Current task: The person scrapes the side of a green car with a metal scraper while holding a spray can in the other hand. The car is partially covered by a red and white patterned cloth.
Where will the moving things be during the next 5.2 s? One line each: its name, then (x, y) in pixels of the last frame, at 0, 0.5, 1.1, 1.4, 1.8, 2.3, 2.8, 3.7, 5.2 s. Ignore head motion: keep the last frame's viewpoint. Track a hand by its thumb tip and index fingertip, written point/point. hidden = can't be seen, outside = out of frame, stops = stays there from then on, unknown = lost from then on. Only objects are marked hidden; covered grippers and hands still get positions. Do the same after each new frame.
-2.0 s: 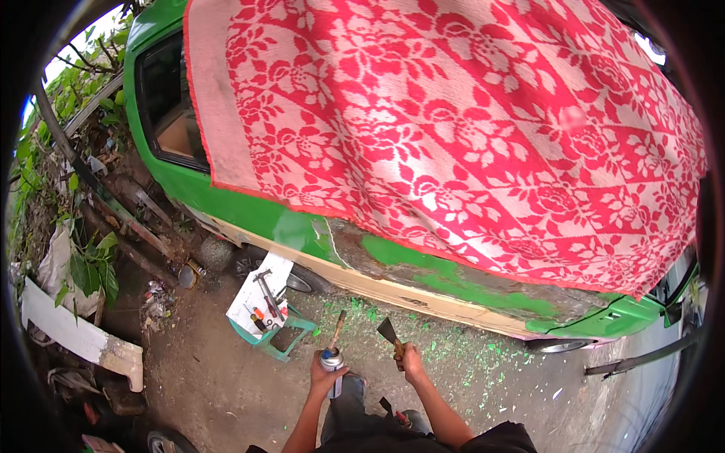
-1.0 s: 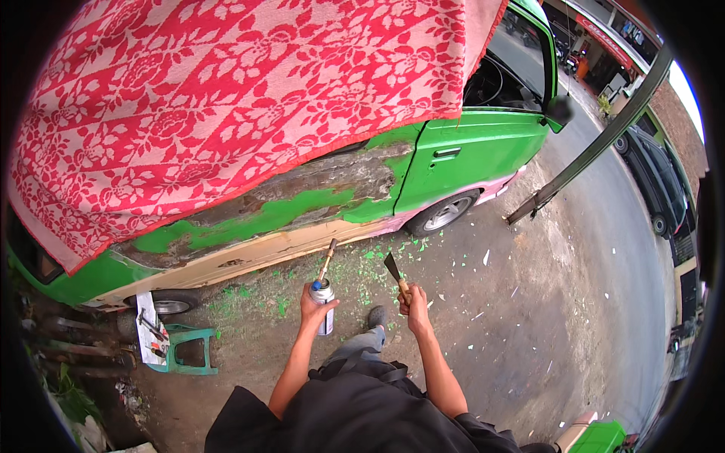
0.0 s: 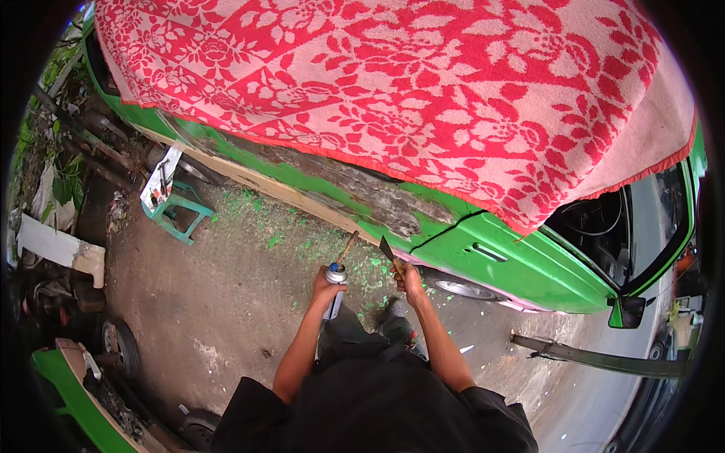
gas can with torch nozzle: (336, 277) (356, 271) (355, 280) (334, 289) (334, 288) (338, 289) (342, 287) (339, 286) (337, 284)
metal scraper with wooden handle: (392, 259) (392, 246) (393, 243) (387, 238) (380, 237) (379, 234) stops
left hand: (347, 289)/(334, 274) (368, 277)/(356, 263) (367, 287)/(355, 272) (348, 295)/(333, 283) (348, 295)/(333, 283) (350, 294)/(335, 281) (356, 294)/(340, 280) (352, 292)/(337, 280) (351, 289)/(336, 277)
right hand: (402, 263)/(394, 271) (400, 252)/(393, 256) (397, 243)/(397, 253) (389, 240)/(390, 249) (384, 239)/(383, 247) (382, 238)/(381, 246) (384, 238)/(381, 242) (383, 239)/(381, 245) (379, 233)/(382, 237)

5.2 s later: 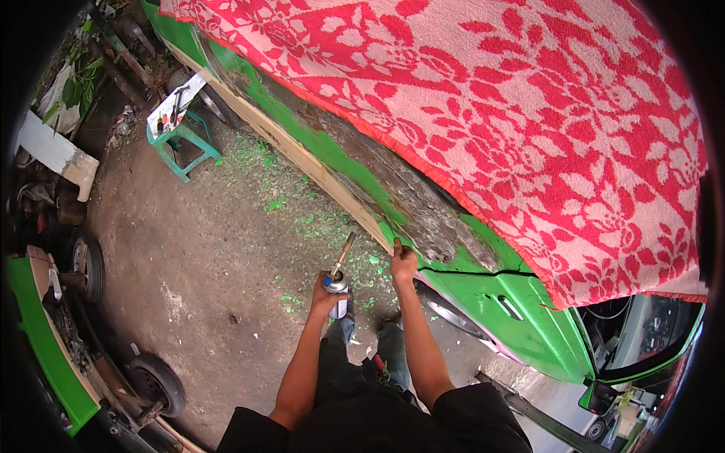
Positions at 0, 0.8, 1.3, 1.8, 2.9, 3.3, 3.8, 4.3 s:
gas can with torch nozzle: (335, 285) (337, 285) (336, 286) (335, 284) (346, 284) (362, 280) (362, 281) (330, 285)
metal scraper with wooden handle: (397, 239) (394, 236) (386, 230) (393, 239) (398, 254) (412, 268) (408, 263) (401, 253)
left hand: (349, 296)/(336, 277) (351, 296)/(338, 276) (349, 298)/(337, 278) (348, 294)/(334, 276) (358, 298)/(346, 277) (372, 293)/(364, 274) (372, 295)/(363, 277) (343, 297)/(331, 279)
right hand: (397, 243)/(397, 248) (394, 239)/(396, 249) (386, 231)/(386, 243) (393, 242)/(395, 251) (400, 262)/(399, 269) (418, 276)/(414, 280) (412, 270)/(406, 281) (404, 260)/(399, 265)

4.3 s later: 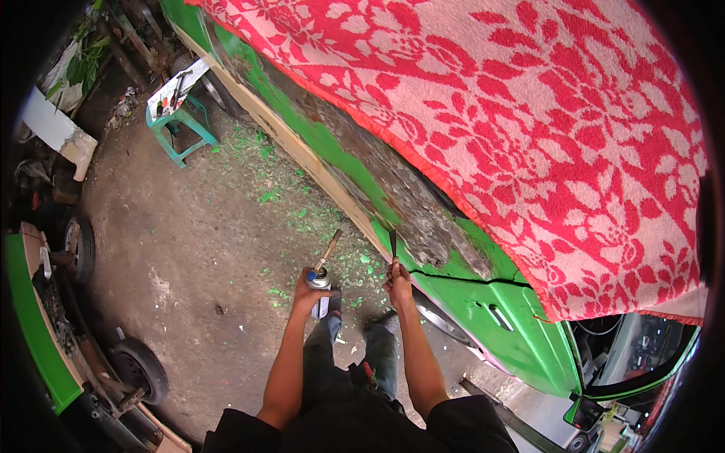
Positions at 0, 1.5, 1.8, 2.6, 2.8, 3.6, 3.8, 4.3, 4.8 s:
gas can with torch nozzle: (318, 282) (327, 288) (324, 290) (319, 295) (320, 291) (319, 292) (321, 291) (342, 281) (354, 284)
metal scraper with wooden handle: (394, 254) (392, 254) (391, 251) (391, 254) (388, 247) (383, 241) (382, 237) (410, 277) (410, 278)
left hand: (331, 295)/(320, 275) (338, 304)/(328, 280) (334, 304)/(325, 283) (331, 308)/(321, 286) (331, 305)/(320, 284) (332, 306)/(320, 285) (333, 306)/(323, 286) (351, 296)/(344, 276) (361, 299)/(355, 279)
right hand: (396, 261)/(391, 266) (394, 261)/(389, 265) (393, 258)/(387, 262) (393, 258)/(387, 262) (391, 254)/(384, 257) (385, 247)/(382, 250) (384, 244)/(382, 246) (413, 284)/(410, 296) (411, 286)/(405, 295)

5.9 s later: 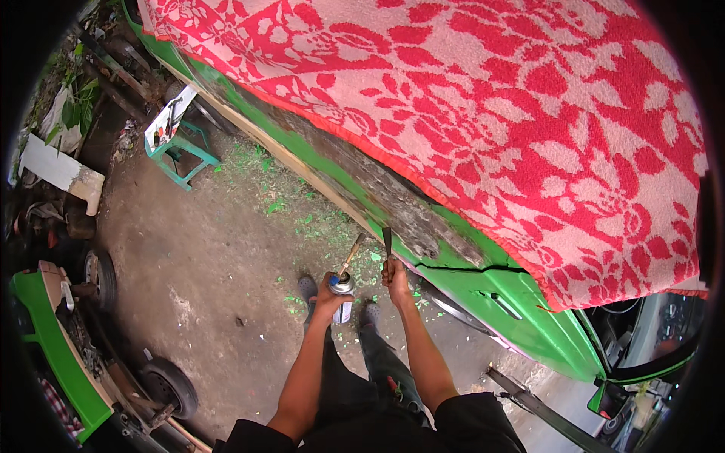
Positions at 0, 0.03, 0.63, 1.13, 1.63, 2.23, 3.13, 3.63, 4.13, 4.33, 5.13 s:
gas can with torch nozzle: (341, 287) (340, 286) (331, 287) (328, 289) (329, 289) (334, 296) (334, 291) (328, 290) (328, 289) (327, 287) (358, 284)
metal scraper with wooden handle: (389, 250) (387, 248) (386, 242) (385, 246) (388, 245) (389, 243) (394, 244) (383, 234) (387, 237) (373, 227) (409, 269)
left hand: (354, 300)/(344, 280) (352, 301)/(341, 281) (343, 301)/(331, 283) (340, 303)/(328, 283) (340, 303)/(329, 283) (345, 309)/(335, 288) (343, 305)/(333, 282) (342, 304)/(330, 284) (340, 302)/(328, 283) (341, 301)/(329, 282) (369, 298)/(362, 279)
right hand: (391, 259)/(386, 268) (391, 257)/(386, 266) (391, 251)/(386, 259) (387, 254)/(383, 263) (390, 252)/(386, 261) (393, 249)/(388, 257) (395, 249)/(391, 256) (388, 239)/(387, 245) (384, 240)/(385, 243) (379, 231)/(380, 242) (413, 278)/(408, 286)

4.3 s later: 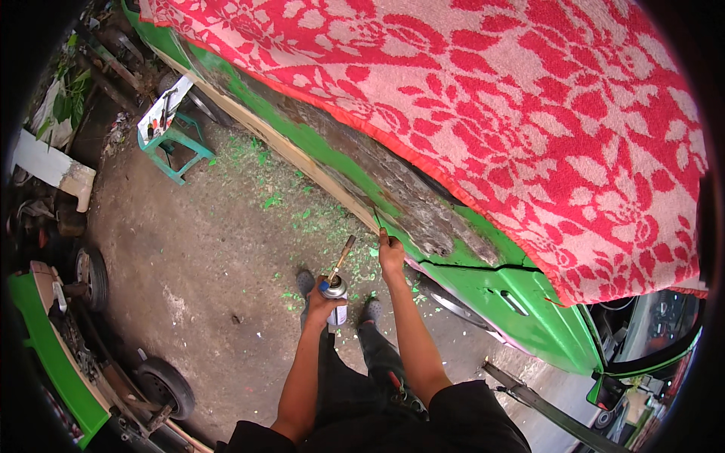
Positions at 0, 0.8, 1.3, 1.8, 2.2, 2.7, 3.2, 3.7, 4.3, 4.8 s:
gas can with torch nozzle: (334, 289) (365, 285) (370, 286) (366, 294) (348, 299) (337, 305) (338, 296) (336, 294) (342, 301) (341, 300)
metal scraper with wooden handle: (379, 226) (417, 269) (411, 262) (408, 252) (395, 237) (396, 243) (398, 253) (398, 248) stops
left hand: (349, 303)/(336, 283) (377, 300)/(369, 279) (381, 302)/(372, 282) (378, 308)/(367, 287) (360, 311)/(348, 291) (351, 317)/(338, 300) (354, 309)/(341, 290) (349, 308)/(336, 287) (354, 317)/(342, 296) (354, 313)/(342, 293)
right hand: (386, 231)/(386, 242) (420, 278)/(415, 286) (415, 270)/(409, 278) (411, 262)/(406, 269) (399, 242)/(394, 250) (401, 249)/(397, 257) (400, 255)/(396, 263) (399, 256)/(395, 262) (401, 248)/(398, 255) (399, 245)/(402, 258)

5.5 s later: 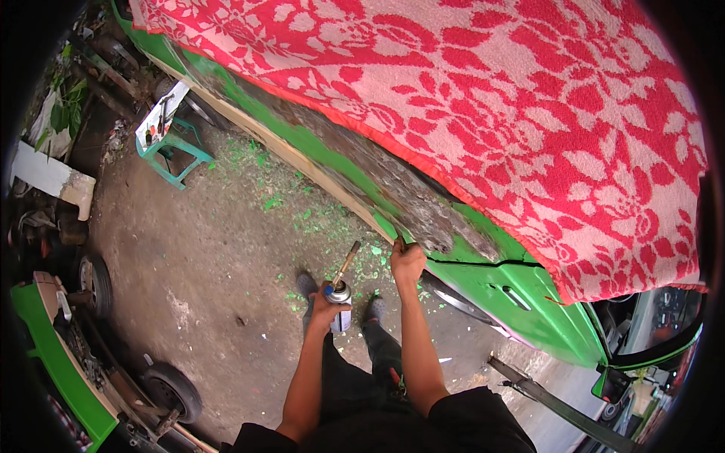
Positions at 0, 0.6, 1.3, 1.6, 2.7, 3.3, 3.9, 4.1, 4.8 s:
gas can with torch nozzle: (339, 294) (331, 290) (325, 296) (330, 302) (381, 293) (384, 291) (342, 309) (341, 312) (348, 309)
metal scraper with wooden handle: (400, 238) (389, 230) (381, 228) (387, 232) (423, 258) (419, 255) (405, 238) (404, 245) (414, 248)
left hand: (351, 308)/(339, 289) (345, 304)/(333, 284) (341, 309)/(328, 287) (344, 314)/(332, 291) (395, 306)/(385, 286) (396, 305)/(387, 284) (359, 319)/(346, 302) (359, 323)/(346, 306) (363, 322)/(352, 303)
right hand: (398, 237)/(403, 250) (390, 230)/(395, 242) (382, 229)/(388, 235) (385, 233)/(392, 243) (425, 263)/(424, 269) (424, 260)/(422, 265) (408, 244)/(411, 248) (406, 251)/(410, 257) (414, 256)/(420, 259)

